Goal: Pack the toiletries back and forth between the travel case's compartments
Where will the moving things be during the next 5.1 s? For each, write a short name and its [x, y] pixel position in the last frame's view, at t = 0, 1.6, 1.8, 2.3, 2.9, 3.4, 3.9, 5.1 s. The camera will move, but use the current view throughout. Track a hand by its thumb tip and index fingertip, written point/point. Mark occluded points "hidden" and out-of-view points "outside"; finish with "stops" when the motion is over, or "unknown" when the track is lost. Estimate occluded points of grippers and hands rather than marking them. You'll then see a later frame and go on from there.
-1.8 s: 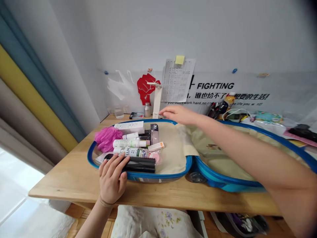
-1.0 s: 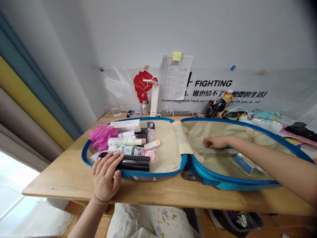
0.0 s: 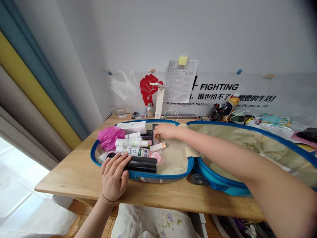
small blue bottle: hidden [195, 119] [164, 127] [153, 138] stops
bag of cotton swabs: [273, 161] [273, 161] [273, 161] [273, 161] [273, 161] [261, 162] [234, 144] [130, 134]
right hand: [161, 135]/[155, 139] [190, 114]/[193, 107] [158, 124]/[162, 118] [146, 132]/[154, 126] [210, 120]/[215, 121] [241, 165]/[245, 156] [223, 144]/[224, 134] [166, 110]/[161, 107]

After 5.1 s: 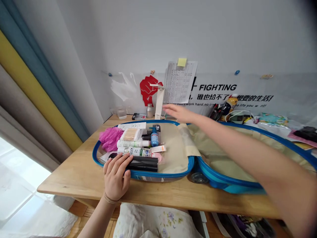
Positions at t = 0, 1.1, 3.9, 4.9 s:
blue travel case: [193, 153] [193, 153] [161, 150] [126, 149]
white and blue box: hidden [260, 156] [140, 136] [111, 133]
left hand: [127, 169]/[133, 155] [127, 169]/[132, 155] [131, 171]/[132, 170] [110, 132]/[105, 132]
right hand: [166, 111]/[162, 108] [248, 150]/[250, 139] [245, 182]/[249, 196] [231, 166]/[214, 156]

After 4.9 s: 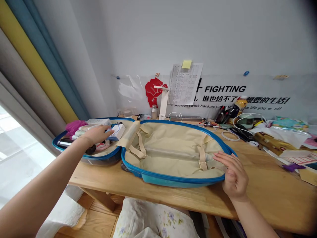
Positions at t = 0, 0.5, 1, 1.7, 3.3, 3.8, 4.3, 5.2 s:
white and blue box: [116, 131] [119, 128] [125, 115] [197, 165] stops
long black cylinder: [71, 143] [71, 143] [71, 143] [71, 143] hidden [84, 146] [92, 125] [162, 168]
left hand: [114, 130]/[111, 130] [126, 133]/[113, 133] [127, 120]/[122, 117] [191, 175]/[192, 158] unknown

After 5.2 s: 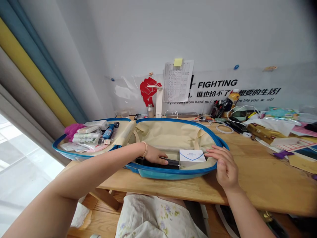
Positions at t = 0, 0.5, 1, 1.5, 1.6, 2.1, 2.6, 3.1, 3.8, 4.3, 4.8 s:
small blue bottle: [108, 133] [108, 133] [108, 133] [108, 133] [108, 133] [108, 133] [108, 133] [108, 133] [108, 133] [111, 130] [114, 121]
long white box: [97, 124] [97, 124] [96, 118] [96, 112] [96, 110] [158, 128] [164, 150] [159, 153] [158, 153] [155, 152] [155, 152]
left hand: [168, 165]/[167, 160] [158, 151]/[159, 149] unknown

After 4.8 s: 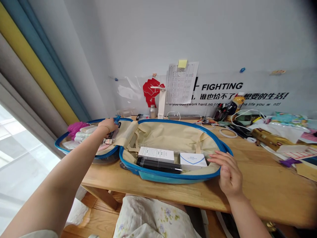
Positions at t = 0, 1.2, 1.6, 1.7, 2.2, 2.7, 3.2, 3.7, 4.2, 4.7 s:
small blue bottle: [116, 121] hidden [184, 146] stops
clear Lux bottle: [83, 138] [83, 138] [83, 138] [83, 138] [90, 131] [96, 124] [159, 138] [154, 143] stops

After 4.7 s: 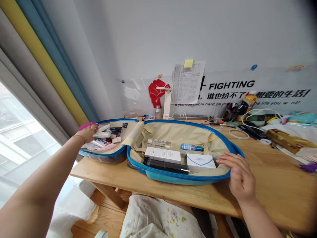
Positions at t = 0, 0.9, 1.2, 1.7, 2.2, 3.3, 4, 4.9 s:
bag of cotton swabs: hidden hidden hidden hidden hidden [153, 113] [205, 164] [202, 162]
white spray bottle with green print: [99, 134] [128, 115] [164, 133] [164, 140] [160, 139] stops
left hand: [94, 137]/[97, 128] [123, 121]/[124, 112] [158, 135]/[163, 130] [163, 139]/[167, 136] [160, 135]/[163, 128] [143, 115]/[141, 112] [197, 166]/[200, 164] [123, 123]/[127, 124]

